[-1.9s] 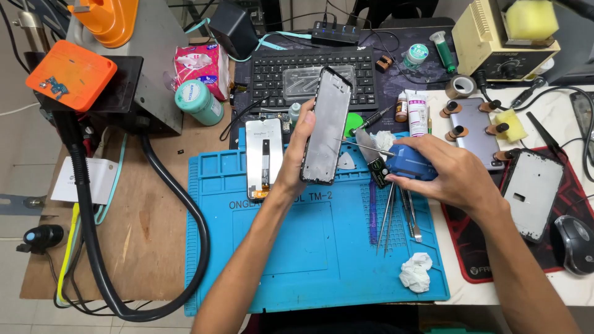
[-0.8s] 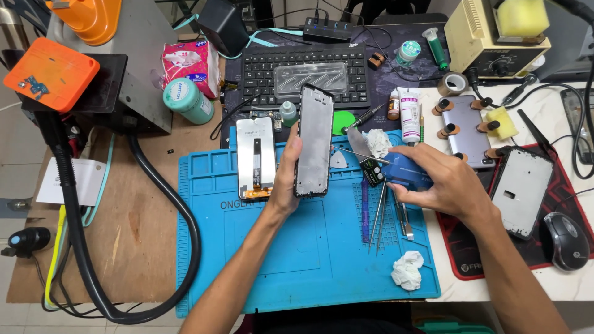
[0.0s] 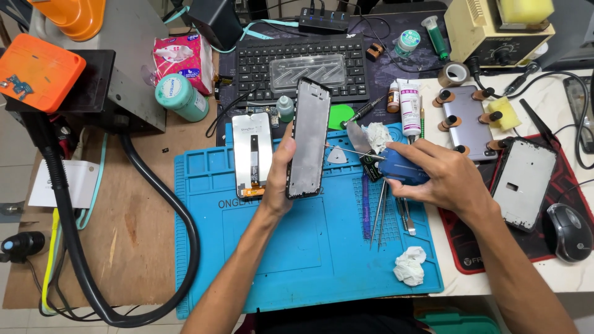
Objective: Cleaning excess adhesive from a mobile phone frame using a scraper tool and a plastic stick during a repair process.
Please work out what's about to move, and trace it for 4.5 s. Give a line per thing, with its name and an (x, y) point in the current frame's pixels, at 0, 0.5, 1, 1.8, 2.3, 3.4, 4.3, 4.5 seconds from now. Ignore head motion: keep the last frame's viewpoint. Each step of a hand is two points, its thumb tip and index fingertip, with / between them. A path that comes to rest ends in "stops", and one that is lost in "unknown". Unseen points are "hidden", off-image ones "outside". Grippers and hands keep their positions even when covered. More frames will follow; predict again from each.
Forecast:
phone frame with silver plate and black rim: (309, 139) (315, 140) (310, 138) (312, 137) (301, 132) (305, 133) (299, 129) (305, 131)
left hand: (293, 140)/(312, 115) (308, 146)/(308, 116) (301, 145)/(300, 115) (300, 144)/(297, 118) (277, 135)/(307, 120) (282, 134)/(302, 109) (276, 133)/(296, 104) (285, 135)/(305, 113)

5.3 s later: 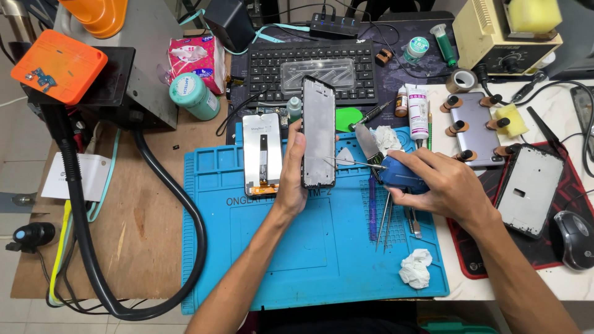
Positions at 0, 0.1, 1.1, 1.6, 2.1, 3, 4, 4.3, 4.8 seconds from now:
phone frame with silver plate and black rim: (318, 132) (317, 132) (318, 130) (315, 130) (309, 128) (301, 122) stops
left hand: (301, 137)/(311, 120) (301, 137)/(309, 118) (304, 137)/(312, 117) (303, 138)/(308, 116) (295, 136)/(299, 116) (283, 127)/(297, 110) (285, 130)/(302, 112) stops

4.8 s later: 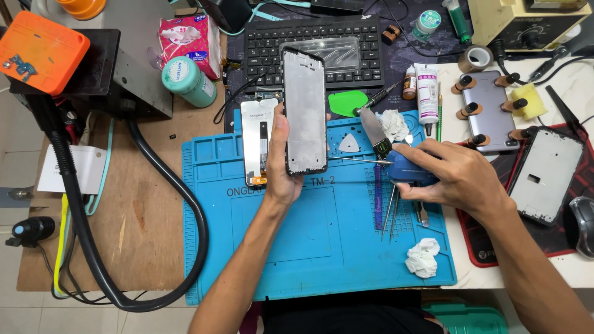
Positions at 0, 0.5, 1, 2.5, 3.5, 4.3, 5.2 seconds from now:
phone frame with silver plate and black rim: (305, 112) (314, 116) (356, 151) (266, 132) (280, 155) (278, 152) (286, 140)
blue electric glue scraper with metal rod: (409, 166) (419, 153) (437, 162) (398, 149) (423, 188) (436, 193) (433, 189)
left hand: (284, 119)/(303, 100) (289, 117)/(313, 100) (310, 119)/(363, 157) (303, 117)/(294, 83) (328, 159)/(326, 134) (328, 156)/(325, 131) (336, 148)/(335, 124)
right hand: (399, 184)/(398, 148) (403, 172)/(411, 134) (440, 163)/(410, 135) (380, 169)/(382, 125) (406, 208)/(408, 165) (420, 208)/(423, 170) (419, 202)/(420, 164)

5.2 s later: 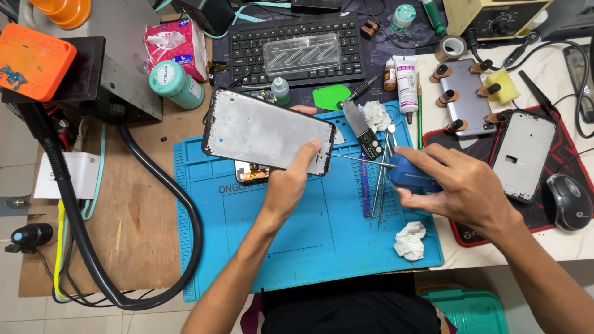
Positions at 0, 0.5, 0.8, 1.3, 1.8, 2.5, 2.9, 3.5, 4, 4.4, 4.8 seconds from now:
phone frame with silver plate and black rim: (268, 133) (268, 125) (269, 128) (270, 131) (268, 133) (265, 126) (263, 119) (261, 131) (251, 119) (253, 122) (251, 128)
blue electric glue scraper with metal rod: (414, 173) (412, 174) (411, 172) (416, 169) (410, 172) (409, 169) (408, 163) (401, 171) (404, 158) stops
left hand: (316, 138)/(313, 114) (317, 129)/(311, 106) (317, 129)/(311, 106) (318, 129)/(311, 106) (315, 130)/(309, 107) (313, 123)/(308, 103) (310, 114)/(303, 93) (305, 100)/(292, 79) (297, 98)/(287, 79) (297, 101)/(287, 76) (297, 103)/(286, 82)
right hand: (402, 187)/(400, 151) (401, 190)/(398, 154) (400, 188)/(396, 151) (403, 184)/(404, 147) (399, 187)/(398, 151) (396, 185)/(393, 148) (395, 178)/(393, 142) (386, 192)/(382, 152) (388, 177)/(390, 136) stops

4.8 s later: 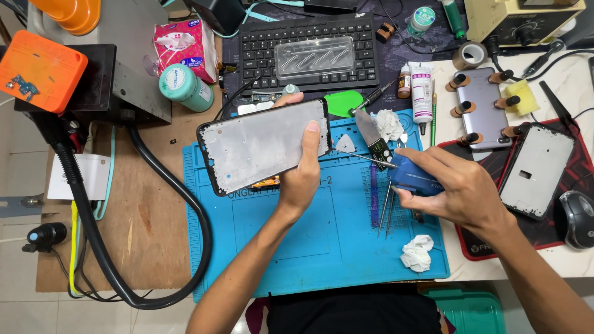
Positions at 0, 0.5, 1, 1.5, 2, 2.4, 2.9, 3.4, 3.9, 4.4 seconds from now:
phone frame with silver plate and black rim: (265, 146) (270, 152) (276, 121) (324, 135) (328, 135) (329, 134) (330, 136) (332, 136) (331, 133) (337, 147)
blue electric glue scraper with metal rod: (416, 175) (417, 178) (428, 177) (424, 169) (424, 167) (425, 168) (429, 169) (432, 170) (432, 169) (423, 184)
left hand: (312, 122)/(301, 99) (317, 126)/(304, 102) (320, 126)/(321, 106) (308, 116)/(349, 128) (308, 118)/(350, 132) (309, 116)/(352, 129) (310, 115)/(352, 129) (311, 116)/(355, 131) (309, 113)/(353, 127) (355, 162)/(318, 123)
right hand: (400, 192)/(400, 152) (401, 195)/(401, 155) (410, 197)/(411, 156) (409, 190)/(412, 148) (408, 186)/(413, 145) (411, 188)/(416, 146) (414, 187)/(419, 146) (416, 186)/(418, 147) (416, 186)/(417, 146) (409, 194)/(398, 170)

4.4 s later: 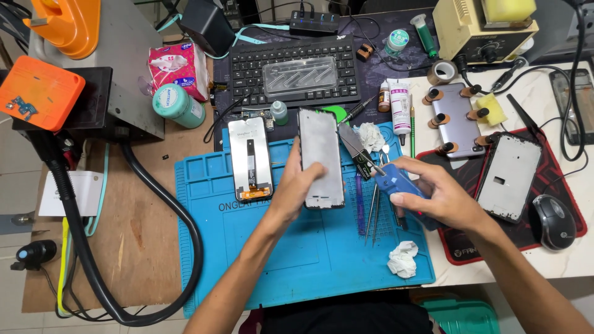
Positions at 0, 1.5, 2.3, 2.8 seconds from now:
phone frame with silver plate and black rim: (321, 159) (395, 209) (413, 218) (435, 163)
blue electric glue scraper with metal rod: (403, 191) (421, 194) (434, 198) (473, 156)
left hand: (337, 171)/(304, 136) (331, 193)/(321, 194) (334, 212)/(321, 214) (287, 167)/(285, 167)
right hand: (390, 201)/(379, 178) (408, 209)/(388, 191) (426, 214)/(402, 198) (463, 149)/(439, 146)

